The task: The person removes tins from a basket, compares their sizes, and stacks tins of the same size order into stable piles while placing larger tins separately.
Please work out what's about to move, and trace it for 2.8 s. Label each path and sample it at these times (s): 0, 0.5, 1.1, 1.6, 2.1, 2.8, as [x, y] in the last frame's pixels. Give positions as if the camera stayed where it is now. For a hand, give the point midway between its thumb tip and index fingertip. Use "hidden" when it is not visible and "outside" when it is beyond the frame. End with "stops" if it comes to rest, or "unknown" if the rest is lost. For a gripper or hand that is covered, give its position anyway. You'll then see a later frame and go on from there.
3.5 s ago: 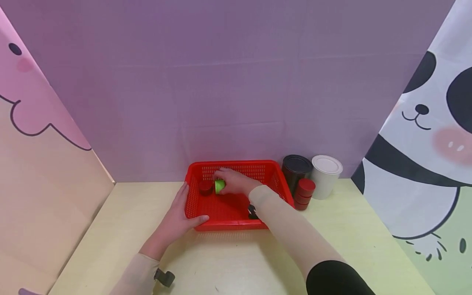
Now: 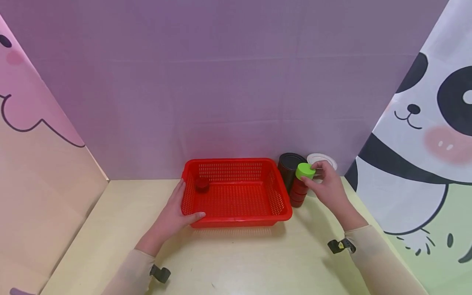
right hand: [312, 173] [312, 177] [312, 178] [312, 177] [309, 174] [283, 170]

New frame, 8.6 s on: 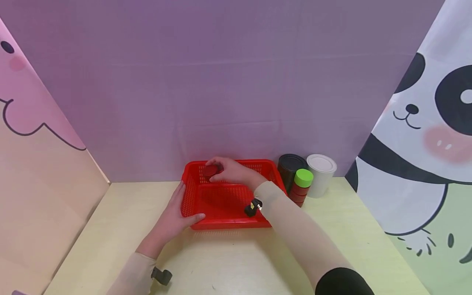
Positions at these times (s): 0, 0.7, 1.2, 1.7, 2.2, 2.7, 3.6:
small red tin: [211, 171] [220, 172] [226, 171] [235, 175] [250, 174] [269, 167] [300, 163]
right hand: [218, 173] [227, 174] [233, 172] [241, 176] [256, 174] [276, 166] [304, 161]

